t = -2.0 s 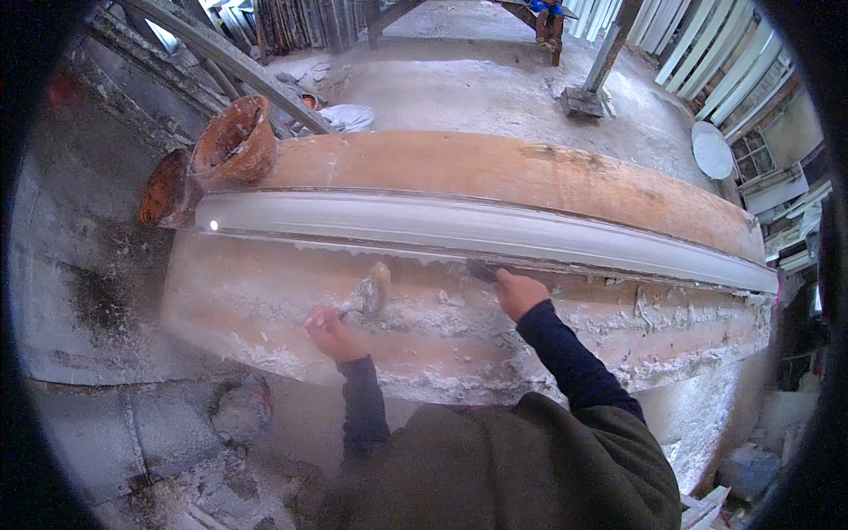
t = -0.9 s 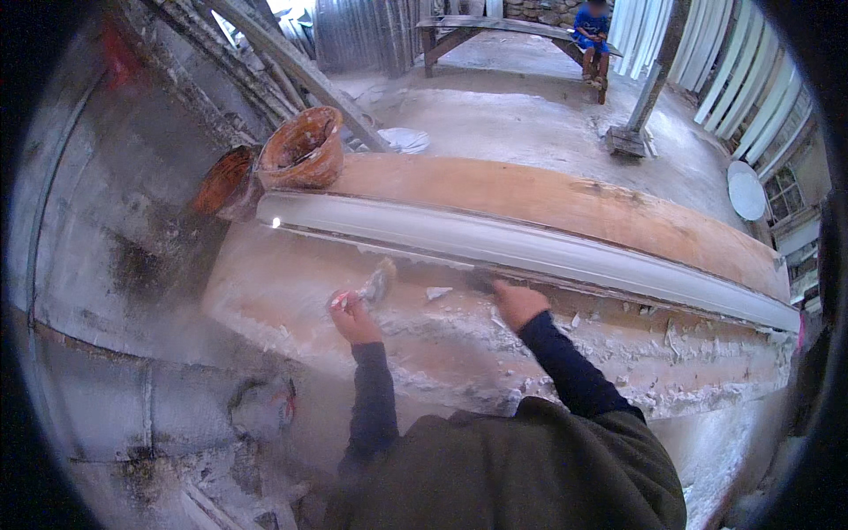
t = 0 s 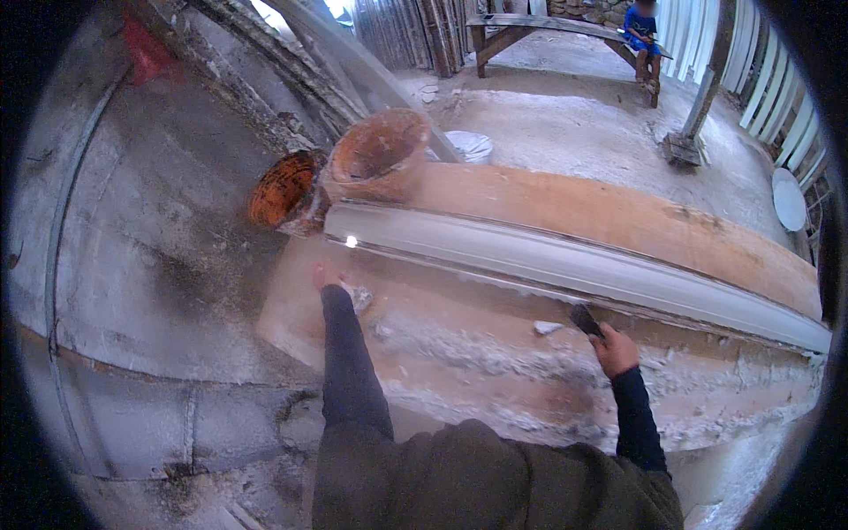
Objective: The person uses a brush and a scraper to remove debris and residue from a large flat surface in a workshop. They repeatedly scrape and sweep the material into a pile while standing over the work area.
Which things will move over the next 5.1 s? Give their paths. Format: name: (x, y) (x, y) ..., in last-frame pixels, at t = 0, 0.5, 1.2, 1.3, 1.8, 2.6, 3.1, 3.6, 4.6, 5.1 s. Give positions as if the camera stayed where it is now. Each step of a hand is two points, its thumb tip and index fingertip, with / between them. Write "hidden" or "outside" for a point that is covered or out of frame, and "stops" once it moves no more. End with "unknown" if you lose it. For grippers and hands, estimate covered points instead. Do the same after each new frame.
paint brush with red and white handle: (355, 297) (350, 287) (350, 287) (350, 287) (350, 287) (416, 310) (374, 293) (314, 289) (258, 322) (290, 320)
dark flat scraper: (586, 321) (585, 305) (613, 341) (608, 343) (595, 351) (580, 332) (463, 308) (444, 299) (409, 282) (349, 282)
left hand: (327, 257)/(322, 261) (360, 238)/(353, 233) (348, 256)/(344, 259) (340, 255)/(337, 258) (310, 244)/(309, 248) (388, 322)/(375, 306) (365, 308)/(351, 299) (320, 308)/(311, 297) (283, 333)/(272, 332) (335, 319)/(327, 297)
right hand: (592, 337)/(599, 332) (586, 323)/(597, 321) (621, 355)/(630, 351) (618, 354)/(627, 348) (607, 366)/(609, 360) (590, 349)/(595, 347) (479, 325)/(485, 322) (454, 315)/(463, 312) (412, 290)/(420, 285) (360, 305)/(358, 284)

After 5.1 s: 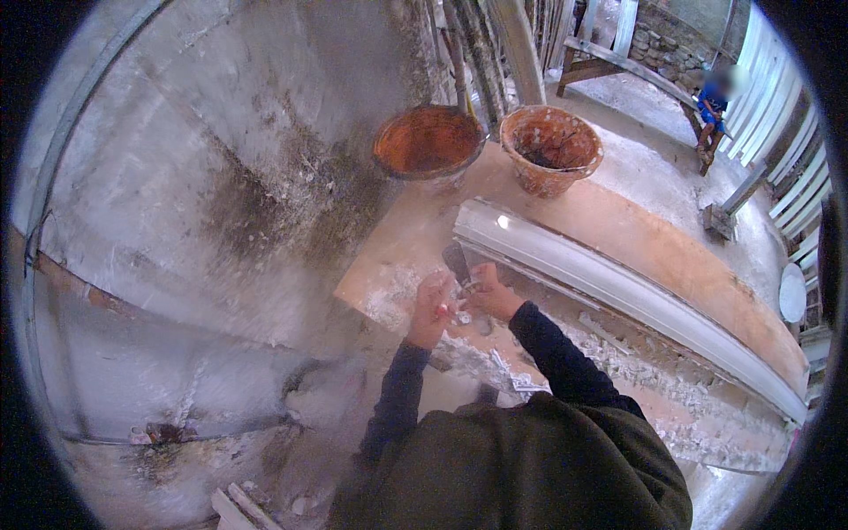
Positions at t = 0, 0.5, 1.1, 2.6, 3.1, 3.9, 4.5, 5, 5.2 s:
paint brush with red and white handle: (457, 305) (506, 311) (467, 309) (429, 303) (488, 358) (454, 338) (435, 324) (434, 344) (433, 341)
dark flat scraper: (458, 264) hidden hidden (341, 311) (365, 326) (377, 323) (375, 313) (371, 322) (376, 314)
left hand: (455, 306)/(451, 278) (520, 322)/(511, 299) (456, 310)/(446, 296) (319, 332)/(322, 317) (354, 343)/(358, 331) (370, 348)/(377, 327) (366, 341)/(376, 320) stops
right hand: (467, 293)/(470, 269) (520, 311)/(506, 299) (480, 324)/(482, 306) (421, 303)/(422, 305) (488, 363)/(492, 359) (446, 343)/(450, 336) (425, 327)/(429, 322) (425, 349)/(429, 345) (423, 347)/(427, 342)

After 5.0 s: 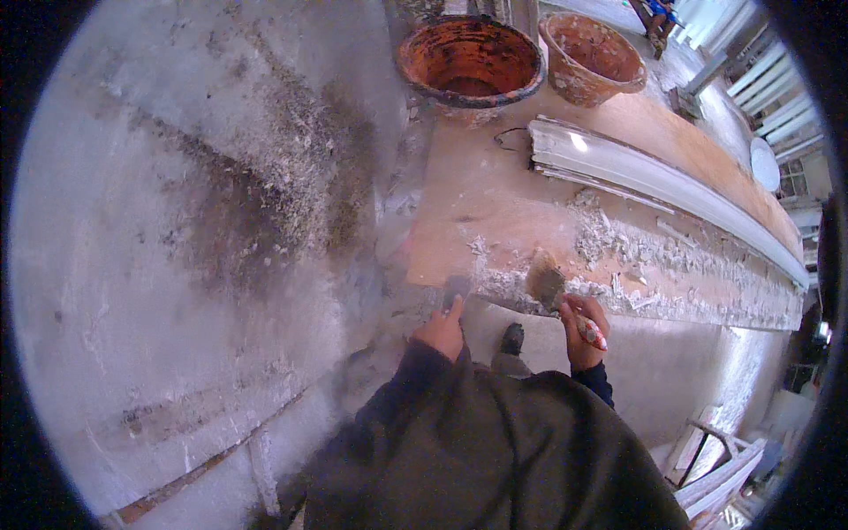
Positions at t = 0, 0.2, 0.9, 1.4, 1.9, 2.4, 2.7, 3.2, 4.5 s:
paint brush with red and white handle: (555, 293) (555, 290) (552, 295) (547, 290) (539, 295) (458, 243) (564, 254) (568, 266) (464, 274)
dark flat scraper: (454, 293) (457, 281) (474, 261) (448, 265) (459, 238) (367, 264) (377, 281) (420, 284) (411, 272)
left hand: (457, 318)/(459, 288) (455, 317)/(455, 288) (465, 300)/(472, 272) (449, 300)/(455, 270) (457, 270)/(461, 241) (374, 288)/(360, 259) (379, 314)/(365, 289) (408, 325)/(409, 297) (407, 311)/(409, 285)
right hand: (566, 305)/(568, 298) (566, 304)/(568, 297) (562, 307)/(565, 299) (554, 302)/(557, 294) (549, 304)/(551, 297) (471, 245)/(471, 243) (562, 254)/(561, 253) (576, 278)/(577, 271) (490, 282)/(488, 278)

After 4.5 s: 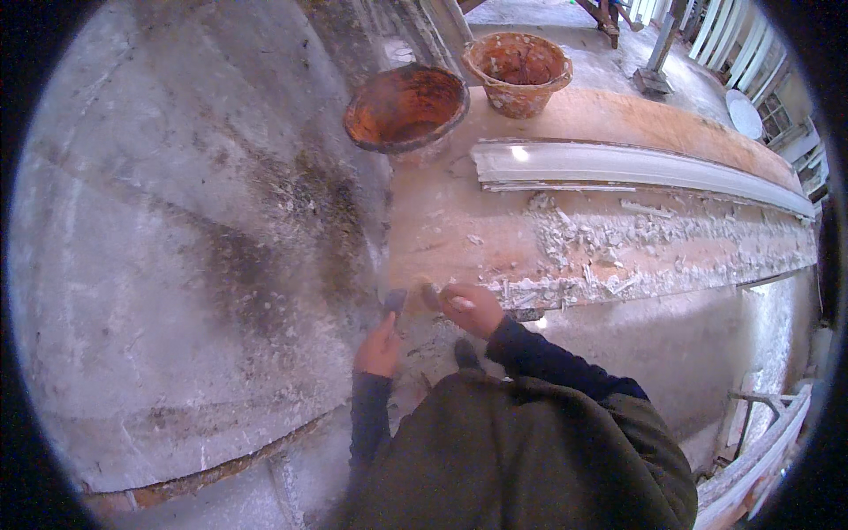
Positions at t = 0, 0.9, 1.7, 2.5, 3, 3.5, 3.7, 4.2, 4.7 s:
paint brush with red and white handle: (435, 297) (517, 281) (415, 283) (530, 276) (521, 287) (514, 289) (513, 287) (505, 288) (503, 289)
dark flat scraper: (394, 305) (447, 296) (386, 333) (427, 320) (447, 303) (391, 331) (404, 320) (425, 275) (436, 238)
left hand: (395, 339)/(394, 316) (443, 331)/(444, 305) (378, 360)/(383, 342) (416, 348)/(427, 329) (421, 320)/(439, 307) (386, 358)/(390, 337) (405, 351)/(407, 330) (424, 298)/(427, 282) (434, 267)/(437, 253)
right hand: (460, 299)/(458, 296) (530, 283)/(531, 282) (434, 278)/(437, 277) (540, 280)/(541, 279) (532, 290)/(534, 288) (526, 296)/(529, 292) (524, 293)/(526, 290) (515, 294)/(518, 290) (510, 293)/(513, 288)

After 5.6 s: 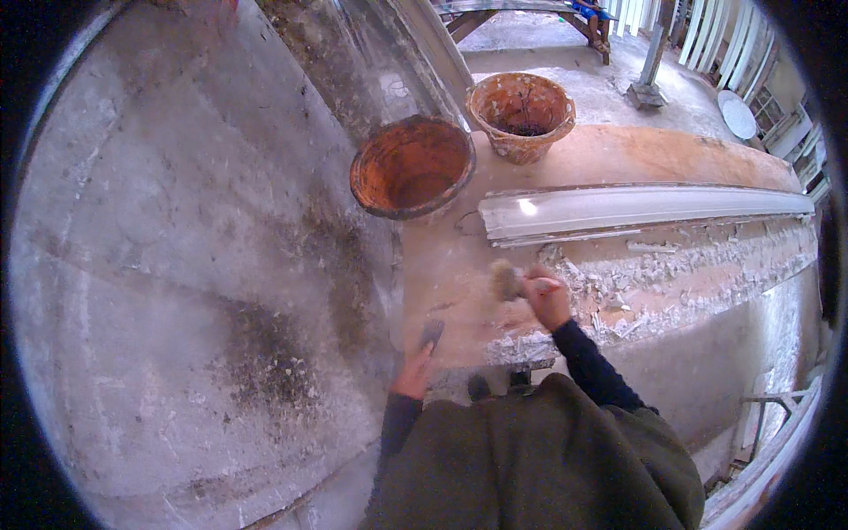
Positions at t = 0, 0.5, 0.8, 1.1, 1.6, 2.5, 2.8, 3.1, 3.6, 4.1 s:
paint brush with red and white handle: (517, 284) (566, 291) (574, 306) (556, 304) (552, 309) (528, 279) (433, 285) (555, 272) (546, 309) (418, 281)
dark flat scraper: (431, 335) (453, 270) (452, 272) (451, 272) (453, 258) (415, 366) (431, 348) (429, 358) (438, 299) (428, 327)
left hand: (431, 362)/(428, 342) (455, 293)/(452, 277) (460, 289)/(457, 280) (458, 285)/(455, 281) (458, 277)/(455, 271) (415, 394)/(414, 375) (426, 384)/(425, 361) (426, 386)/(425, 368) (447, 318)/(444, 302) (431, 348)/(430, 333)
right hand: (524, 282)/(529, 282) (573, 286)/(576, 289) (586, 308)/(586, 309) (566, 305)/(568, 305) (562, 310)/(563, 310) (516, 273)/(529, 272) (439, 283)/(442, 279) (543, 272)/(554, 266) (552, 307)/(560, 305) (429, 285)/(432, 282)

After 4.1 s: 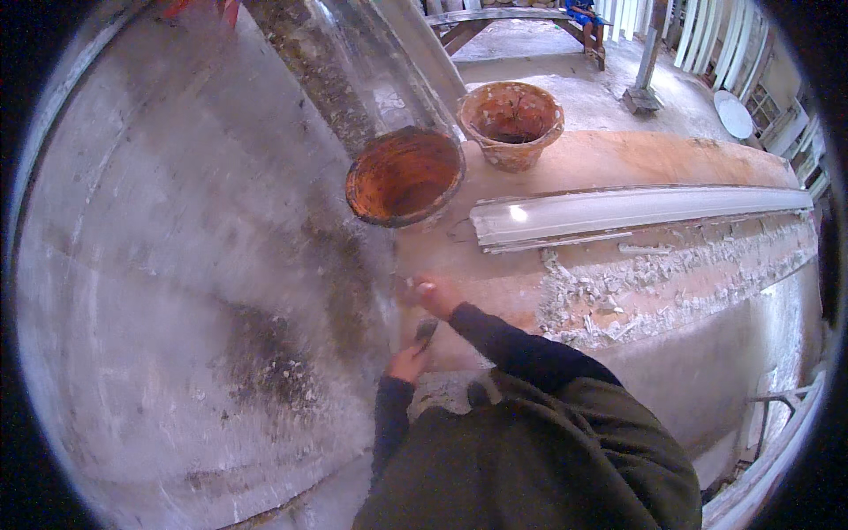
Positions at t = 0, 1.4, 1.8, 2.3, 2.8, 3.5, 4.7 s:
paint brush with red and white handle: (412, 288) (531, 291) (623, 278) (558, 306) (568, 354) (611, 365) (571, 376)
dark flat scraper: (424, 333) (453, 352) (460, 363) (475, 367) (478, 358) (471, 353) (478, 350)
left hand: (426, 354)/(426, 339) (446, 384)/(446, 362) (452, 394)/(451, 370) (470, 394)/(468, 373) (457, 378)/(466, 358) (454, 366)/(464, 353) (453, 366)/(469, 353)
right hand: (423, 292)/(425, 289) (546, 289)/(549, 288) (624, 276)/(631, 278) (563, 304)/(570, 304) (578, 354)/(584, 356) (618, 371)/(622, 375) (576, 384)/(580, 388)

